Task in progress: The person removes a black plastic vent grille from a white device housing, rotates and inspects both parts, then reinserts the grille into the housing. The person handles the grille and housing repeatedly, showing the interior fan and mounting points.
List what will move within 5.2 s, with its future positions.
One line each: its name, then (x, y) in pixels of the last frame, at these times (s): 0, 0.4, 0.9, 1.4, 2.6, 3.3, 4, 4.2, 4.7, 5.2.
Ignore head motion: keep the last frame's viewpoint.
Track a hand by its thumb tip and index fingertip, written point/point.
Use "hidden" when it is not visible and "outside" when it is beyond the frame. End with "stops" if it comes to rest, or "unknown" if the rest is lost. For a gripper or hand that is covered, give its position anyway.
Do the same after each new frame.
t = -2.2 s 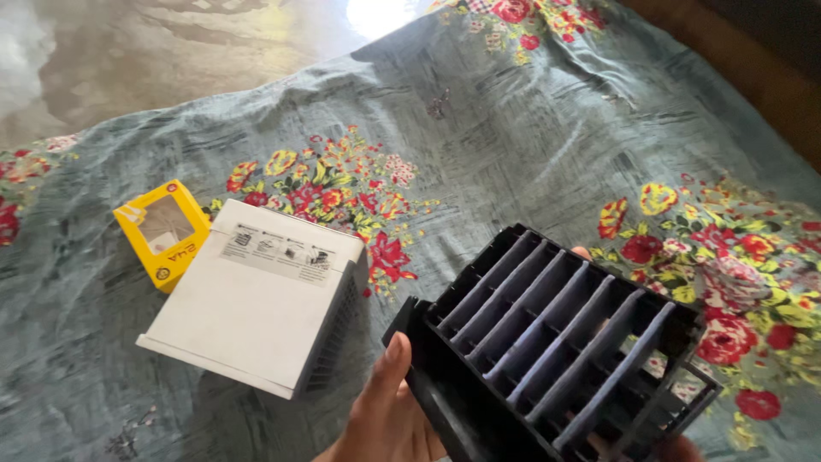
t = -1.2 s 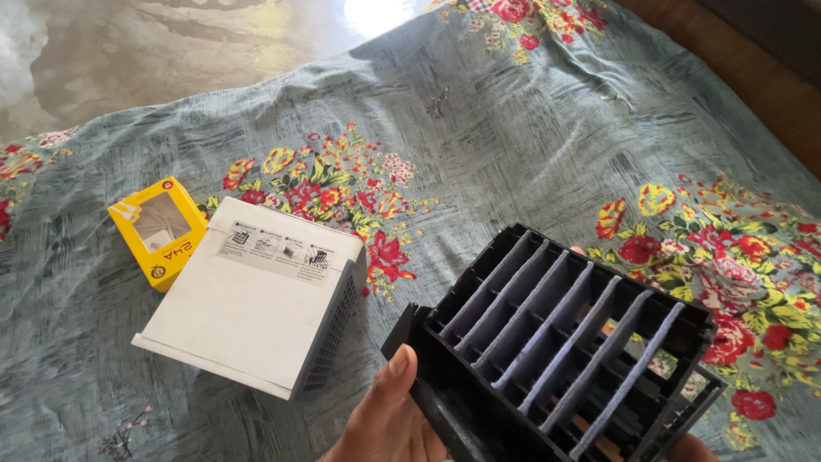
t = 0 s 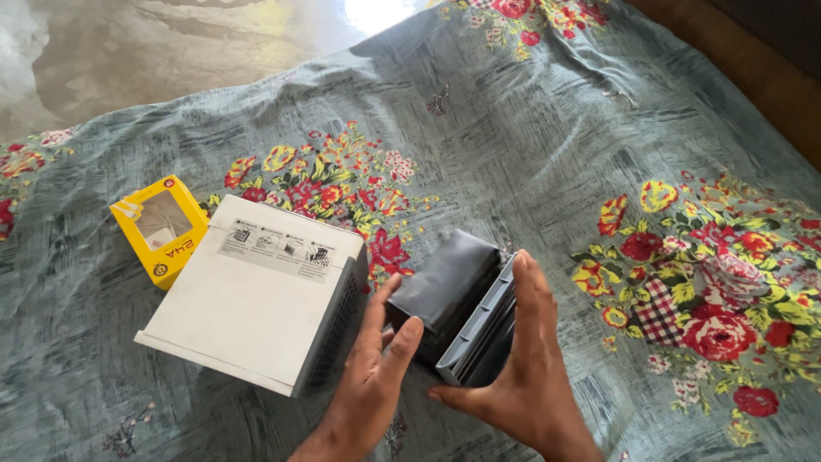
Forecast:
black slatted filter cartridge: (445, 289) (436, 287) (441, 271) (452, 291) (471, 346) (472, 353) (471, 354) (472, 355) (473, 342) (458, 298)
gray vent grille with black tray: (472, 331) (475, 334) (487, 344) (484, 357) (463, 356) (466, 362) (467, 364) (467, 364) (479, 377) (474, 380)
left hand: (411, 321)/(396, 278) (425, 331)/(392, 277) (428, 329)/(387, 269) (435, 341)/(405, 280) (439, 410)/(427, 333) (448, 423)/(431, 342) (442, 398)/(435, 348) (439, 398)/(434, 348) (463, 410)/(441, 333) (392, 307)/(399, 281)
right hand: (440, 397)/(531, 261) (442, 403)/(533, 263) (453, 406)/(553, 263) (444, 419)/(553, 302) (597, 365)/(547, 327) (584, 364)/(545, 330) (545, 340)/(534, 335) (542, 340)/(534, 336) (559, 341)/(530, 330) (577, 342)/(538, 329)

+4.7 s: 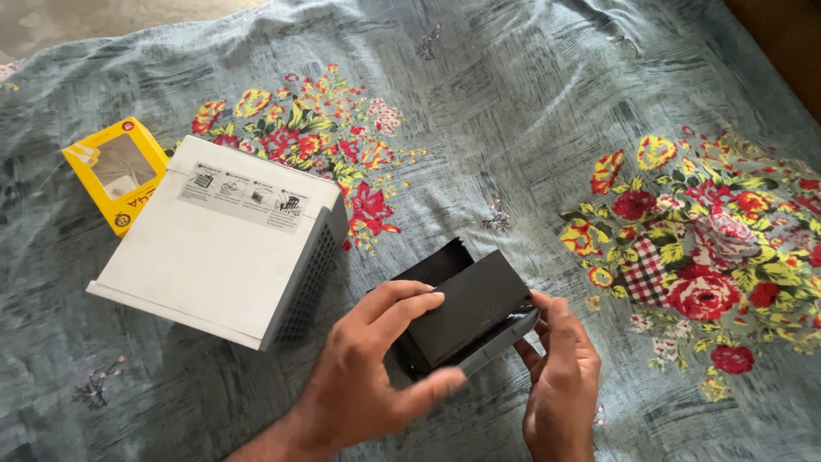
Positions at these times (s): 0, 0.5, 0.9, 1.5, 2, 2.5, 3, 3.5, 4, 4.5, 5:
black slatted filter cartridge: (467, 308) (451, 259) (469, 276) (461, 273) (476, 273) (491, 280) (517, 274) (540, 271) (518, 275) (537, 264) (523, 266)
gray vent grille with black tray: (472, 344) (467, 348) (467, 353) (470, 353) (437, 367) (437, 367) (437, 367) (440, 313) (448, 362) (452, 346) (430, 331)
left hand: (453, 380)/(432, 298) (377, 268)/(387, 240) (368, 275)/(411, 271) (362, 272)/(408, 269) (388, 295)/(406, 254) (418, 331)/(417, 256) (441, 350)/(438, 278) (439, 398)/(445, 372) (380, 349)/(411, 321) (405, 324)/(362, 276) (394, 315)/(376, 262)
right hand: (560, 308)/(529, 297) (579, 310)/(537, 296) (575, 308)/(536, 295) (572, 308)/(534, 291) (506, 371)/(541, 295) (510, 362)/(544, 297) (551, 335)/(588, 291) (576, 336)/(612, 290) (555, 332)/(598, 289) (569, 312)/(596, 283) (556, 311)/(581, 288)

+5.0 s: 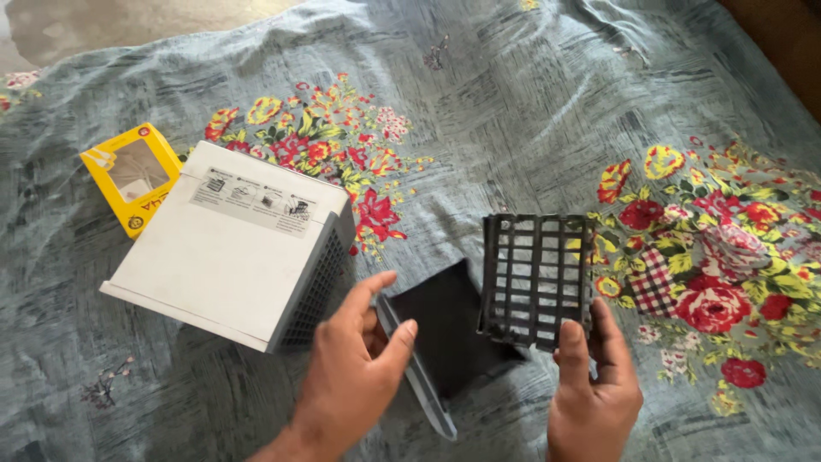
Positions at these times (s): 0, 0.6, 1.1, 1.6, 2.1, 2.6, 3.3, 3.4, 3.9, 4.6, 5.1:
black slatted filter cartridge: (536, 280) (467, 316) (454, 325) (446, 332) (428, 341) (427, 344) stops
gray vent grille with black tray: (443, 344) (409, 351) (406, 352) (409, 353) (413, 351) (412, 354) (411, 357) (411, 357) (419, 356) (443, 351) (444, 358)
left hand: (408, 327)/(390, 274) (386, 307)/(372, 254) (379, 298)/(373, 256) (373, 297)/(374, 261) (372, 295)/(376, 259) (378, 296)/(375, 259) (375, 295)/(386, 275) (375, 297)/(385, 276) (378, 291)/(390, 276) (382, 291)/(390, 278) (384, 298)/(391, 280)
right hand: (569, 326)/(595, 303) (469, 370)/(522, 313) (455, 383)/(508, 323) (438, 395)/(497, 329) (439, 397)/(473, 338) (464, 382)/(469, 337) (461, 379)/(460, 330) (459, 380)/(459, 333) (475, 375)/(473, 359) (466, 376)/(464, 361) (469, 378)/(467, 365)

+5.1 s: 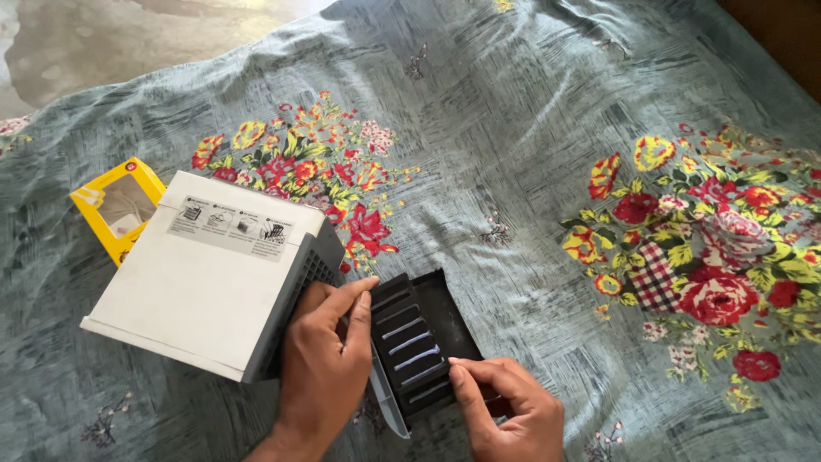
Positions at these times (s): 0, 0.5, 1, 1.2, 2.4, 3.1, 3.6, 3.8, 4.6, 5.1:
black slatted filter cartridge: (408, 344) (421, 348) (421, 344) (419, 342) (407, 314) (416, 319) (417, 310) (418, 312) (432, 331) (426, 355)
gray vent grille with black tray: (421, 353) (444, 338) (444, 337) (441, 338) (445, 336) (457, 341) (459, 333) (460, 333) (434, 359) (429, 371)
left hand: (366, 300)/(373, 282) (423, 343)/(404, 271) (418, 340)/(402, 274) (417, 341)/(402, 273) (325, 291)/(361, 281) (380, 324)/(355, 285) (384, 334)/(335, 286) (389, 336)/(340, 293) (377, 319)/(365, 260) outside/(370, 289)
right hand: (459, 371)/(456, 359) (456, 374)/(454, 366) (455, 372)/(456, 362) (453, 373)/(454, 368) (475, 363)/(463, 376) (470, 362)/(474, 374) (477, 358)/(477, 380) (461, 363)/(467, 386) (473, 371)/(495, 303) (464, 406)/(495, 298)

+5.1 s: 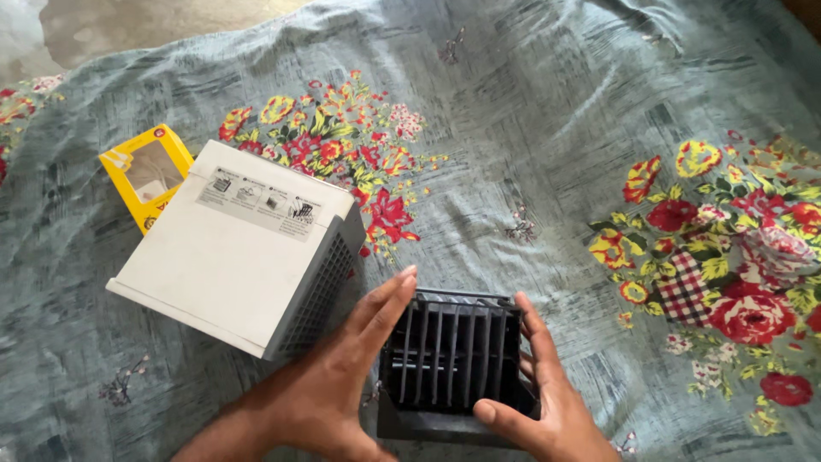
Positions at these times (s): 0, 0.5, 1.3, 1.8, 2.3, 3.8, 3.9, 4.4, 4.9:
black slatted filter cartridge: (452, 353) (449, 350) (489, 296) (458, 329) (463, 332) (470, 344) (476, 341) (482, 295) (498, 316)
gray vent grille with black tray: (453, 370) (449, 367) (477, 329) (466, 338) (468, 344) (467, 357) (471, 357) (477, 320) (500, 313)
left hand: outside/(401, 280) (399, 409)/(402, 272) (428, 383)/(387, 249) (461, 394)/(390, 253) (428, 331)/(409, 263) (396, 343)/(403, 311) (401, 351)/(408, 321) (405, 345)/(413, 308) (414, 349)/(424, 286)
right hand: (486, 409)/(524, 300) (476, 409)/(515, 292) (464, 392)/(585, 288) (459, 383)/(522, 295) (476, 362)/(511, 299) (555, 326)/(529, 317) (551, 325)/(525, 318) (589, 327)/(541, 307) (584, 342)/(534, 314)

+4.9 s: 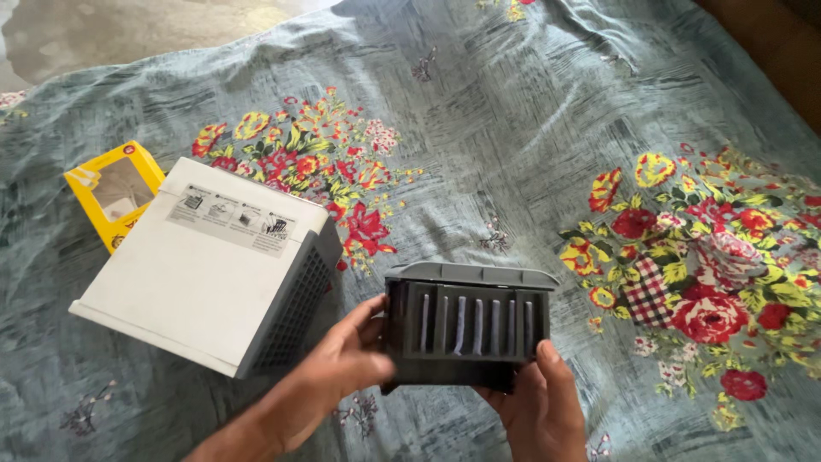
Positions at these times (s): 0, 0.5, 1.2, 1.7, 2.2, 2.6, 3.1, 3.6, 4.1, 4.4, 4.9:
black slatted filter cartridge: (467, 326) (456, 342) (453, 339) (452, 358) (455, 377) (457, 403) (468, 436) (443, 400) (414, 391) (414, 368) (418, 333)
gray vent grille with black tray: (468, 323) (457, 334) (456, 334) (452, 308) (455, 317) (468, 338) (479, 364) (452, 353) (438, 349) (443, 333) (441, 350)
left hand: (383, 364)/(393, 298) (385, 338)/(394, 310) (382, 333)/(388, 313) (369, 369)/(391, 291) (362, 387)/(379, 288) (366, 422)/(388, 277) (362, 444)/(384, 260) (340, 416)/(380, 252) (345, 352)/(382, 325) (345, 335)/(376, 295) (345, 318)/(379, 301)
right hand: (549, 349)/(502, 323) (542, 363)/(502, 331) (534, 354)/(495, 336) (546, 378)/(517, 314) (554, 395)/(528, 313) (570, 375)/(534, 311) (594, 317)/(571, 317) (577, 350)/(552, 314) (528, 346)/(493, 337) (527, 348)/(488, 336) (530, 349)/(461, 343)

